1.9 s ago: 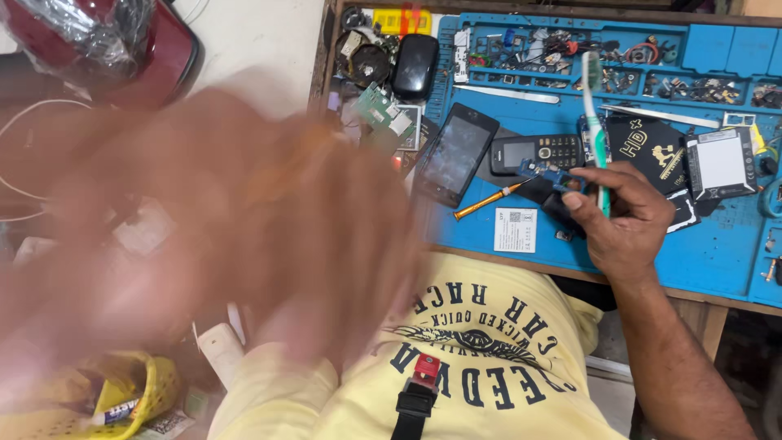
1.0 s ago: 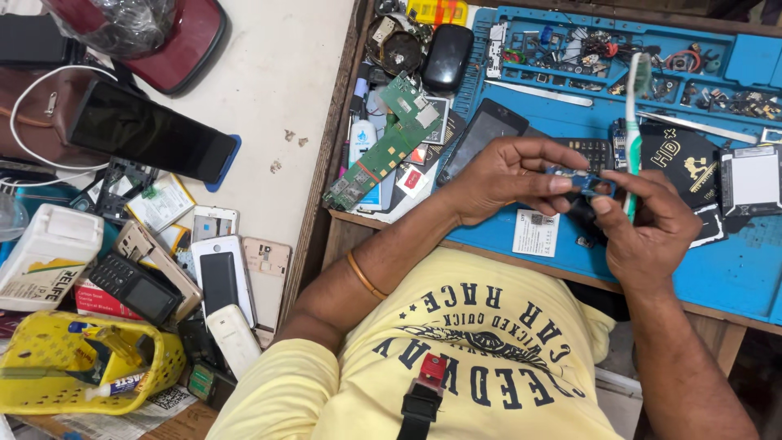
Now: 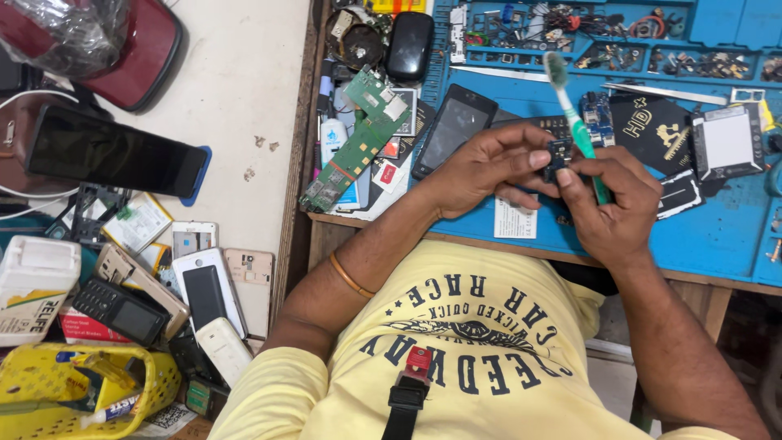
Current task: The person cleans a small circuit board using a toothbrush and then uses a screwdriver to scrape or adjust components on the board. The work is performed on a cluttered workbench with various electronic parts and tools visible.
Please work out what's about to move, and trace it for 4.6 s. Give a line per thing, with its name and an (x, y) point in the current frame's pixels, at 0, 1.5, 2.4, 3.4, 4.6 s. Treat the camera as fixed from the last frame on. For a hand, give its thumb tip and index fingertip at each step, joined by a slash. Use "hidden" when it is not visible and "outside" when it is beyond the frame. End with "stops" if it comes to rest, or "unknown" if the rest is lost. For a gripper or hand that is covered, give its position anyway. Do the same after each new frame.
green and white toothbrush: (578, 128) (552, 147) (556, 144) (559, 151) (551, 150)
small blue circuit board: (557, 159) (509, 91) (504, 85) (519, 96) (513, 121)
left hand: (537, 157)/(555, 147) (520, 138)/(493, 59) (516, 134)/(489, 58) (510, 154)/(518, 77) (495, 135)/(524, 95)
right hand: (561, 174)/(571, 170) (572, 176)/(565, 139) (580, 167)/(568, 135) (584, 170)/(573, 146) (564, 179)/(560, 144)

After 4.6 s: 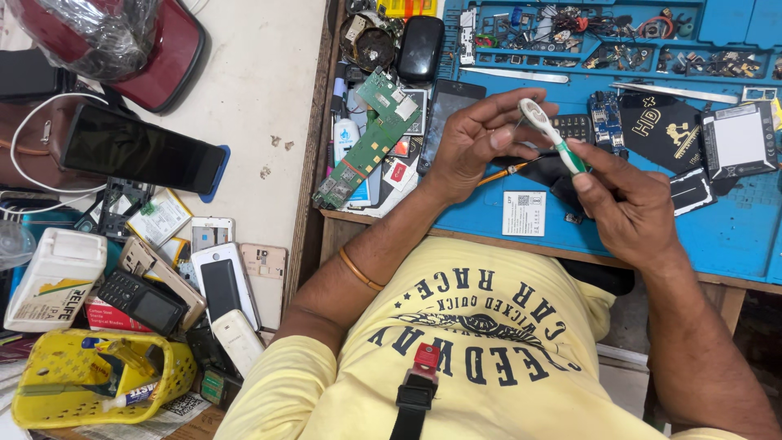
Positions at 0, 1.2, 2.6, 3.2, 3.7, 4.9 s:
green and white toothbrush: (563, 148) (543, 142) (561, 132) (553, 143) (573, 132) (573, 134)
small blue circuit board: (525, 119) (508, 101) (520, 94) (512, 81) (538, 113) (540, 113)
left hand: (507, 132)/(536, 94) (473, 88)/(543, 93) (501, 135)/(529, 69) (517, 131)/(511, 62) (541, 154)/(527, 74) (540, 156)/(530, 73)
right hand: (577, 177)/(573, 142) (556, 167)/(558, 132) (563, 169)/(564, 133) (566, 171)/(568, 137) (584, 164)/(586, 132) (584, 167)/(587, 131)

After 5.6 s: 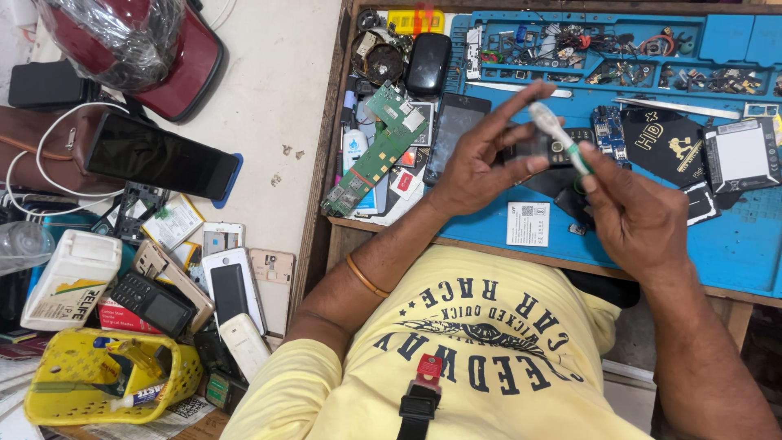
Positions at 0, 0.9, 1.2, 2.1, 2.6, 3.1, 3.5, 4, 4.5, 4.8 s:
green and white toothbrush: (573, 150) (564, 140) (554, 152) (541, 162) (575, 144) (555, 158) (587, 139) (572, 151) stops
small blue circuit board: (538, 128) (514, 104) (523, 109) (532, 105) (513, 103) (514, 108) (510, 109) (519, 112) (522, 118) (521, 122)
left hand: (540, 167)/(532, 89) (477, 109)/(534, 91) (490, 123)/(539, 92) (494, 129)/(535, 89) (528, 145)/(502, 71) (531, 151)/(512, 80) (527, 149)/(503, 81) (529, 153)/(516, 81) (524, 157)/(520, 86) (519, 154)/(525, 96)
right hand: (585, 179)/(587, 144) (570, 172)/(573, 137) (566, 178)/(570, 142) (557, 187)/(560, 153) (583, 171)/(587, 141) (577, 185)/(567, 151) (597, 166)/(599, 140) (585, 177)/(585, 145) (590, 178)/(586, 149) (592, 179)/(585, 151)

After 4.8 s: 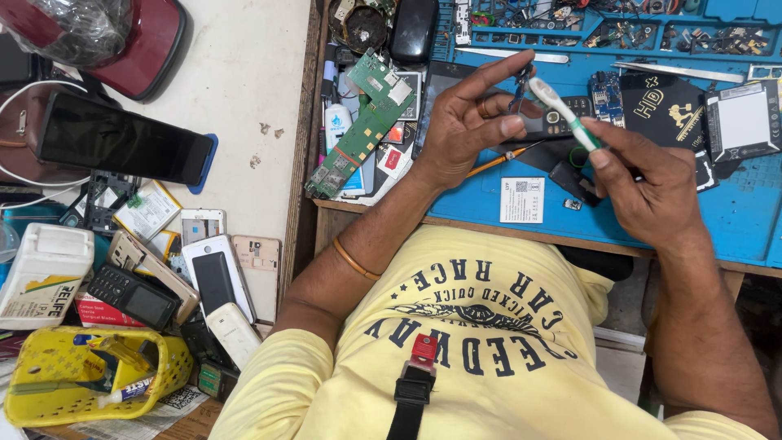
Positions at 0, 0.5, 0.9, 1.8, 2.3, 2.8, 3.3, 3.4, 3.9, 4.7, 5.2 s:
green and white toothbrush: (577, 127) (578, 130) (570, 130) (570, 133) (588, 112) (553, 127) (555, 125) (573, 111) (571, 116) (566, 119) (544, 130)
small blue circuit board: (520, 90) (519, 95) (519, 96) (527, 99) (540, 79) (515, 68) (529, 82) (538, 97) (536, 93) (488, 55) (497, 57)
left hand: (519, 126)/(525, 60) (515, 128)/(526, 72) (514, 127)/(526, 69) (522, 133)/(534, 75) (511, 123)/(532, 66) (507, 119)/(519, 51) (516, 127)/(524, 58) (528, 139)/(535, 67) (525, 140)/(536, 65) (462, 79)/(506, 44) (499, 90)/(503, 33)
right hand: (595, 151)/(588, 121) (596, 156)/(587, 127) (586, 159)/(582, 128) (585, 158)/(580, 125) (591, 145)/(592, 110) (567, 159)/(567, 121) (567, 155)/(569, 118) (575, 147)/(579, 109) (573, 151)/(576, 114) (569, 153)/(572, 117) (557, 162)/(557, 126)

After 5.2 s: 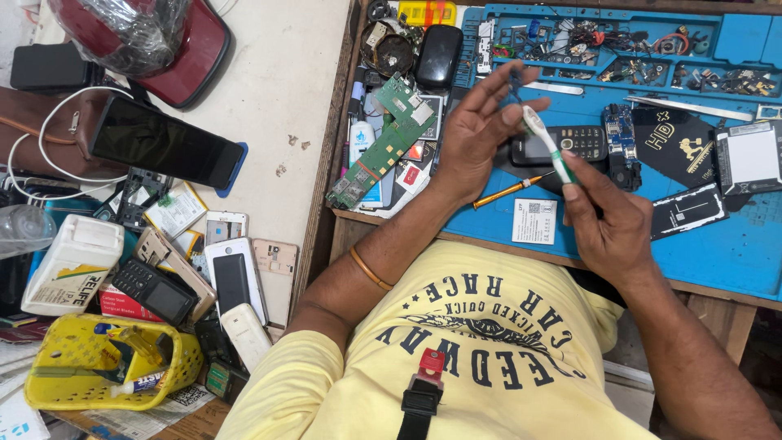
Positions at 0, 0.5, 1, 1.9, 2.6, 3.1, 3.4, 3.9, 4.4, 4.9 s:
green and white toothbrush: (557, 156) (563, 166) (585, 148) (605, 131) (605, 138) (648, 118) (644, 124) (638, 129) (550, 270) (637, 152)
small blue circuit board: (514, 88) (548, 114) (545, 144) (577, 180) (548, 151) (562, 151) (571, 156) (540, 139) (529, 126) (536, 128)
left hand: (516, 117)/(520, 67) (546, 164)/(543, 84) (551, 169)/(550, 94) (570, 210)/(587, 136) (537, 148)/(530, 146) (540, 147)/(530, 148) (546, 154)/(532, 155) (521, 125)/(513, 130) (521, 130)/(517, 122) (526, 139)/(526, 95)
right hand: (569, 186)/(570, 153) (584, 188)/(580, 159) (599, 178)/(597, 142) (591, 181)/(591, 181) (580, 188)/(581, 184) (584, 185)/(606, 161) (585, 184)/(604, 161) (584, 218)/(597, 190) (582, 416)/(572, 411) (573, 253)/(589, 227)

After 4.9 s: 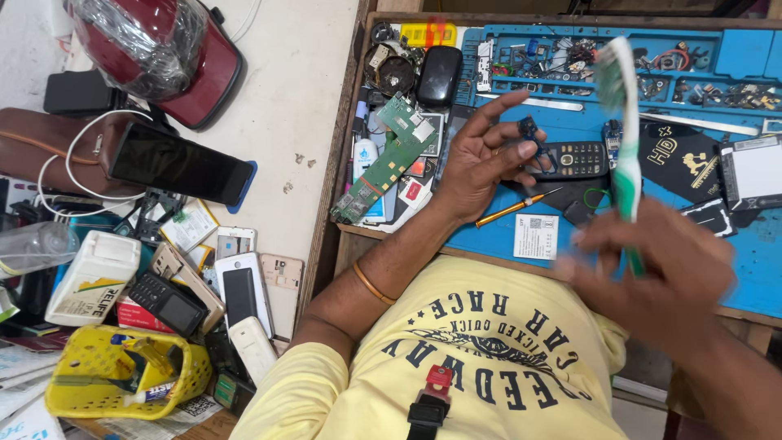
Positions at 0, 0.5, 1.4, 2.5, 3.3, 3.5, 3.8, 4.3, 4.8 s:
green and white toothbrush: (628, 165) (600, 142) (617, 134) (638, 137) (641, 138) (642, 138) (639, 137) (633, 139) (640, 132)
small blue circuit board: (533, 142) (551, 178) (564, 175) stops
left hand: (522, 153)/(522, 110) (538, 178)/(538, 163) (549, 189)/(564, 158) (547, 180)/(566, 157) (542, 174)/(561, 150) (541, 175)/(560, 147) (542, 175)/(562, 147) (541, 174)/(561, 148) (542, 176)/(559, 153)
right hand: (569, 265)/(584, 240) (567, 191)/(574, 183) (572, 193)/(584, 169) (580, 198)/(600, 176) (578, 195)/(602, 170) (584, 190)/(604, 164) (584, 189)/(604, 165) (585, 193)/(601, 173) (582, 191)/(599, 174)

